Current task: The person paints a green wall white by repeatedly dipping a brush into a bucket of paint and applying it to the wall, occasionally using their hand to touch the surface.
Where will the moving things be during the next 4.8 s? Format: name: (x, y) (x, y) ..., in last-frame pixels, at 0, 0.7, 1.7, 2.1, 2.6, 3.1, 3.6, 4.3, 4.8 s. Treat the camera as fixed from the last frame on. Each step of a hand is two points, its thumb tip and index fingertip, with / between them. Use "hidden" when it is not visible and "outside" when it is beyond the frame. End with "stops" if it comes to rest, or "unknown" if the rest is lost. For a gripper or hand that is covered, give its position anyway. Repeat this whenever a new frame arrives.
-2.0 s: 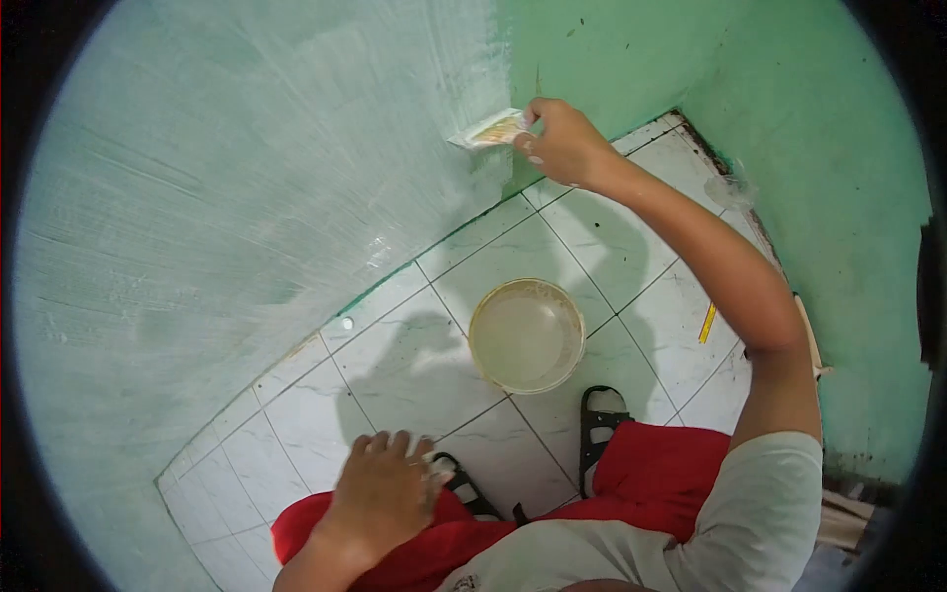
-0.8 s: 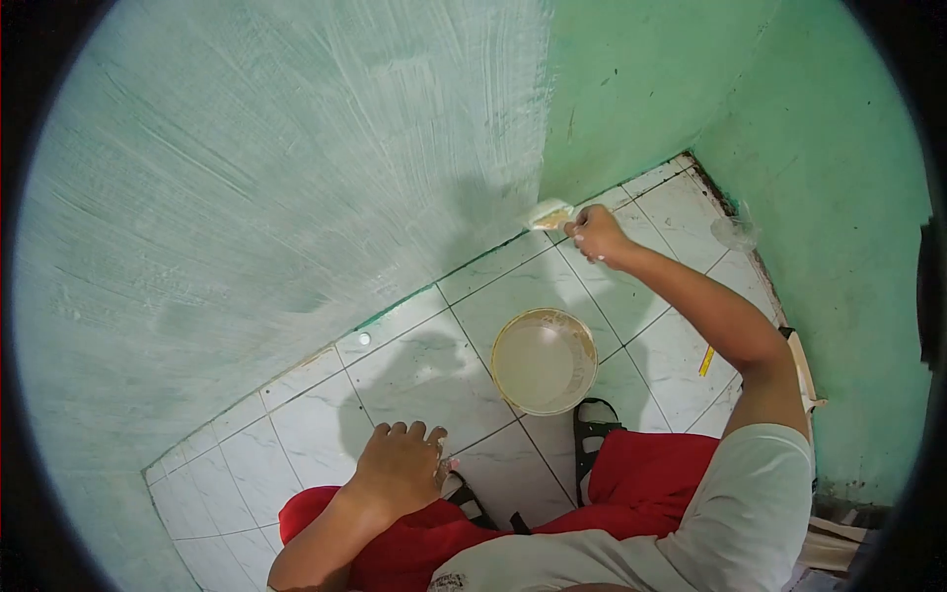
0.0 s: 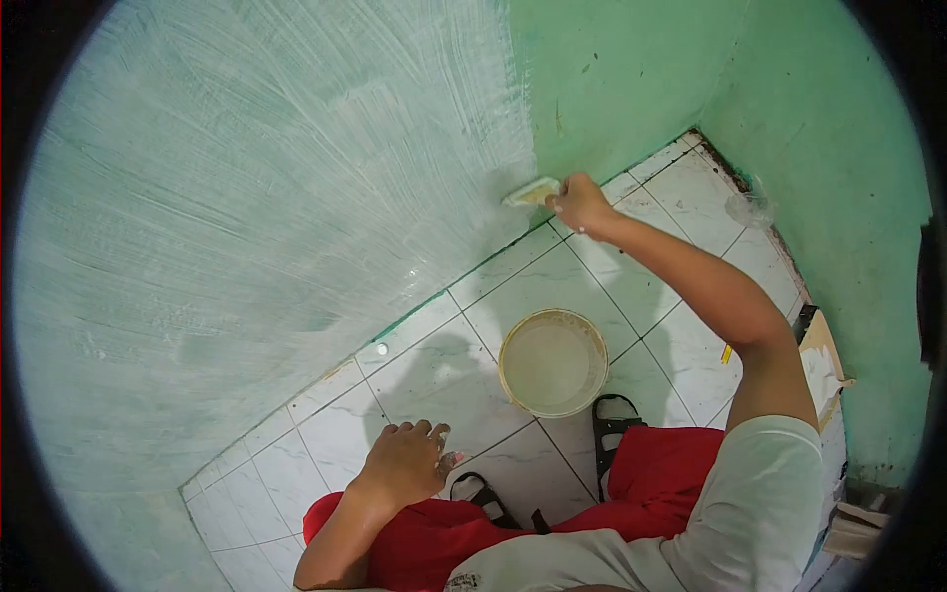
wide paintbrush: (539, 194) (532, 141) (535, 209) (562, 244) (547, 246) (542, 239) (530, 249) (521, 247) (523, 254)
left hand: (458, 457)/(441, 434) (452, 450)/(432, 432) (454, 474)/(429, 458) (446, 479)/(423, 468) (444, 475)/(423, 462) (437, 477)/(417, 462) (436, 478)/(415, 461) (432, 478)/(411, 460) (423, 479)/(406, 456)
right hand: (549, 203)/(563, 207) (552, 149)/(561, 141) (558, 244)/(561, 223) (571, 264)/(578, 250) (554, 264)/(563, 253) (550, 264)/(559, 252) (536, 265)/(545, 256) (529, 261)/(538, 251) (526, 265)/(538, 257)

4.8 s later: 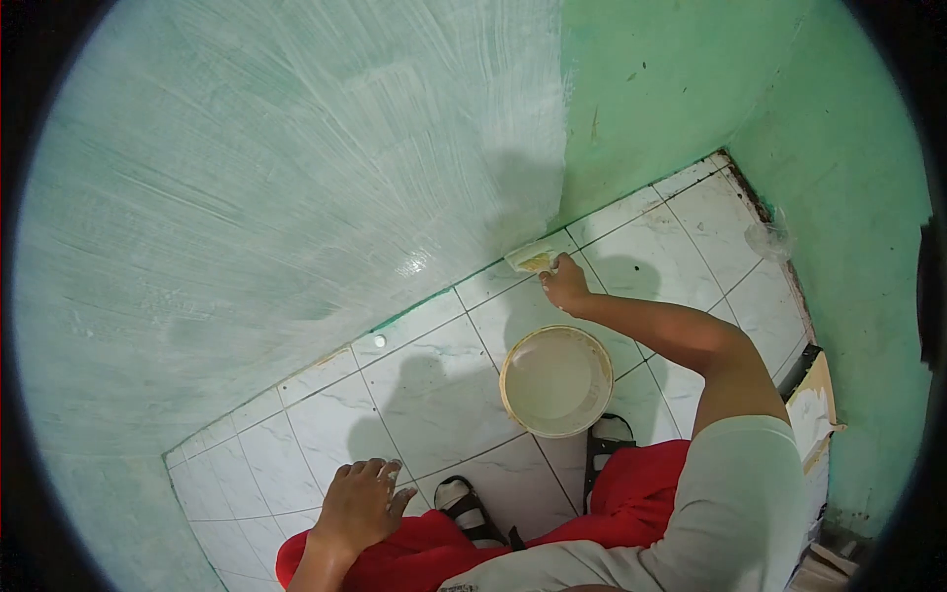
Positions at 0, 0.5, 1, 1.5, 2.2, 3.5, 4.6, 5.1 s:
wide paintbrush: (537, 262) (564, 248) (577, 240) (593, 218) (597, 206) (609, 229) (589, 226) (617, 144)
left hand: (412, 492)/(397, 465) (419, 487)/(400, 462) (446, 481)/(424, 459) (455, 468)/(432, 447) (446, 480)/(421, 458) (443, 485)/(423, 454) (452, 484)/(426, 461) (456, 480)/(431, 459)
right hand: (540, 273)/(553, 267) (573, 265)/(586, 257) (580, 257)/(591, 251) (606, 241)/(612, 234) (611, 226)/(617, 221) (619, 239)/(629, 250) (604, 240)/(609, 224) (642, 176)/(641, 167)

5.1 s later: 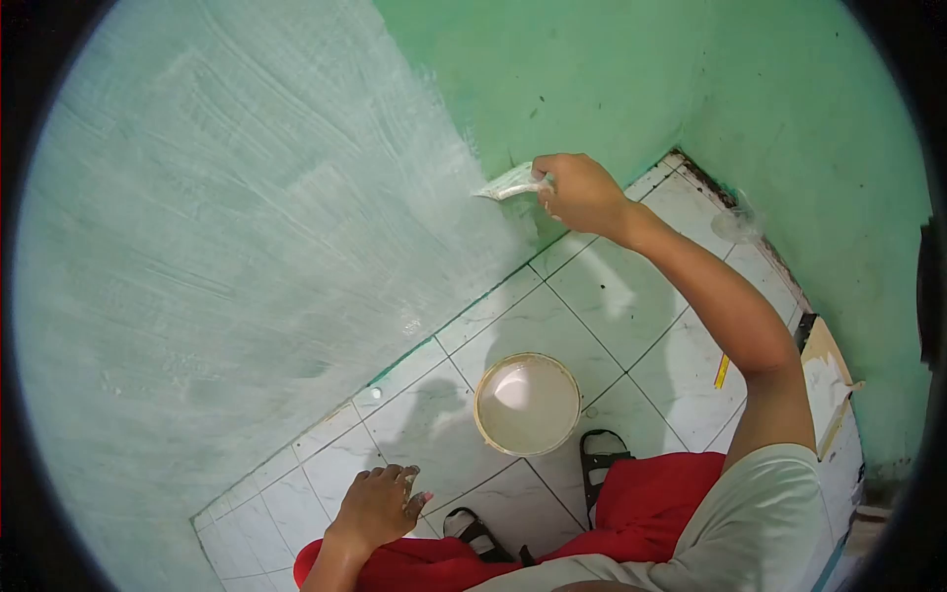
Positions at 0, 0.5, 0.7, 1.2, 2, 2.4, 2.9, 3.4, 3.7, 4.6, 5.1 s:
wide paintbrush: (516, 182) (520, 228) (518, 183) (512, 232) (506, 193) (491, 107) (522, 232) (503, 200) (497, 134) (517, 399) (514, 405)
left hand: (429, 495)/(411, 481) (429, 500)/(411, 480) (429, 497)/(410, 477) (426, 500)/(409, 481) (418, 504)/(402, 481) (418, 500)/(405, 477) (420, 498)/(404, 475) (418, 502)/(405, 477) (416, 501)/(401, 479) (411, 508)/(400, 487) (399, 514)/(390, 493)
right hand: (544, 204)/(544, 195) (542, 236)/(543, 226) (543, 197)/(540, 186) (535, 237)/(535, 229) (533, 205)/(529, 191) (534, 156)/(534, 140) (546, 270)/(540, 250) (530, 205)/(528, 192) (533, 154)/(533, 142) (544, 403)/(535, 403) (540, 410)/(535, 408)

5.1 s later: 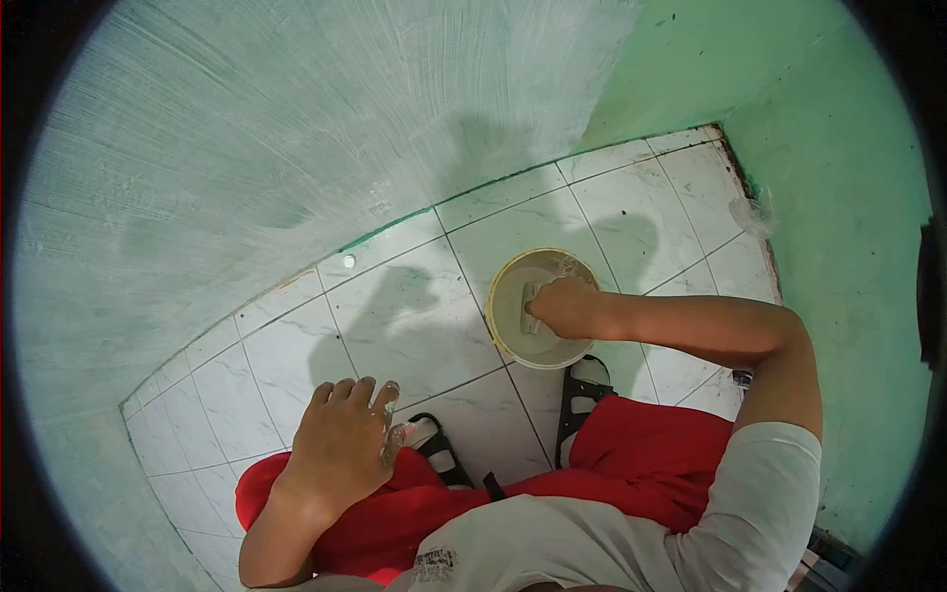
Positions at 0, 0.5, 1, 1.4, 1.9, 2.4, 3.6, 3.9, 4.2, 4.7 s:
wide paintbrush: (530, 306) (529, 308) (568, 305) (590, 300) (617, 289) (678, 287) outside (616, 53) (619, 113) hidden
left hand: (401, 431)/(387, 399) (404, 449)/(389, 414) (422, 444)/(400, 417) (455, 415)/(427, 382) (465, 391)/(443, 354) (444, 414)/(413, 390) (439, 410)/(409, 374) (438, 404)/(411, 369) stops
right hand: (559, 319)/(552, 316) (563, 311)/(561, 308) (601, 302)/(611, 309) (628, 299)/(628, 306) (664, 298)/(664, 289) (756, 325)/(744, 286) (656, 12)/outside (624, 109)/(626, 93) (636, 152)/(637, 136) unknown

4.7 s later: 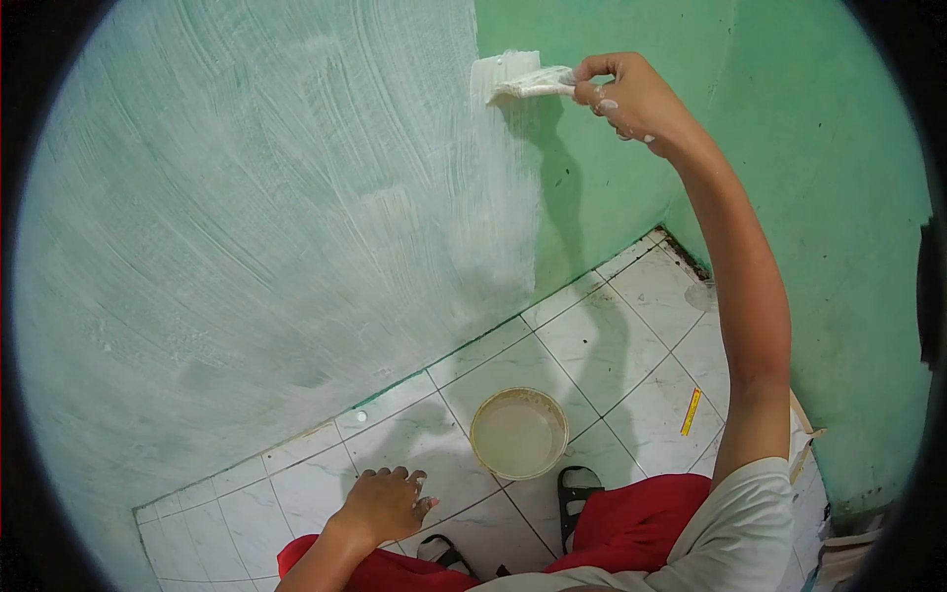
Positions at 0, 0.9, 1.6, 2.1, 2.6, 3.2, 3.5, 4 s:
wide paintbrush: (543, 83) (545, 260) (569, 96) (540, 179) (556, 262) (607, 97) (577, 144) (575, 280)
left hand: (434, 502)/(415, 480) (438, 499)/(422, 479) (437, 496)/(420, 474) (437, 493)/(418, 474) (438, 498)/(419, 479) (449, 488)/(427, 472) stops
right hand: (576, 100)/(577, 97) (562, 287)/(565, 276) (595, 115)/(595, 112) (554, 215)/(560, 215) (568, 273)/(572, 265) (633, 123)/(636, 124) (590, 179)/(596, 178) (588, 291)/(591, 289)

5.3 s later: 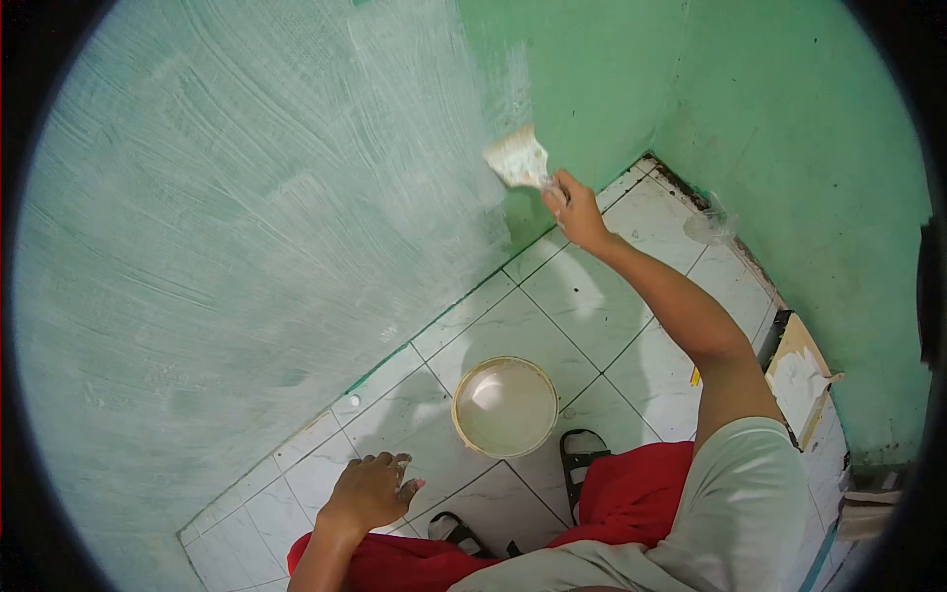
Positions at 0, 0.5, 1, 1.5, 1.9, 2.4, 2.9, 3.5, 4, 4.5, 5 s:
wide paintbrush: (524, 164) (539, 230) (501, 379) (496, 411) (497, 416) (500, 416) (517, 402) (524, 387) (518, 390) (511, 391) (513, 422)
left hand: (420, 483)/(402, 464) (416, 487)/(396, 476) (405, 494)/(391, 479) (398, 503)/(385, 480) (392, 509)/(380, 486) (392, 510)/(379, 487) (399, 498)/(386, 478) (415, 487)/(403, 465) stops
right hand: (546, 191)/(554, 187) (560, 244)/(563, 234) (536, 363)/(531, 353) (516, 409)/(507, 408) (515, 411)/(507, 408) (512, 405)/(507, 402) (549, 397)/(548, 379) (556, 376)/(561, 370) (548, 389)/(541, 377) (546, 397)/(537, 384) (539, 418)/(535, 405)

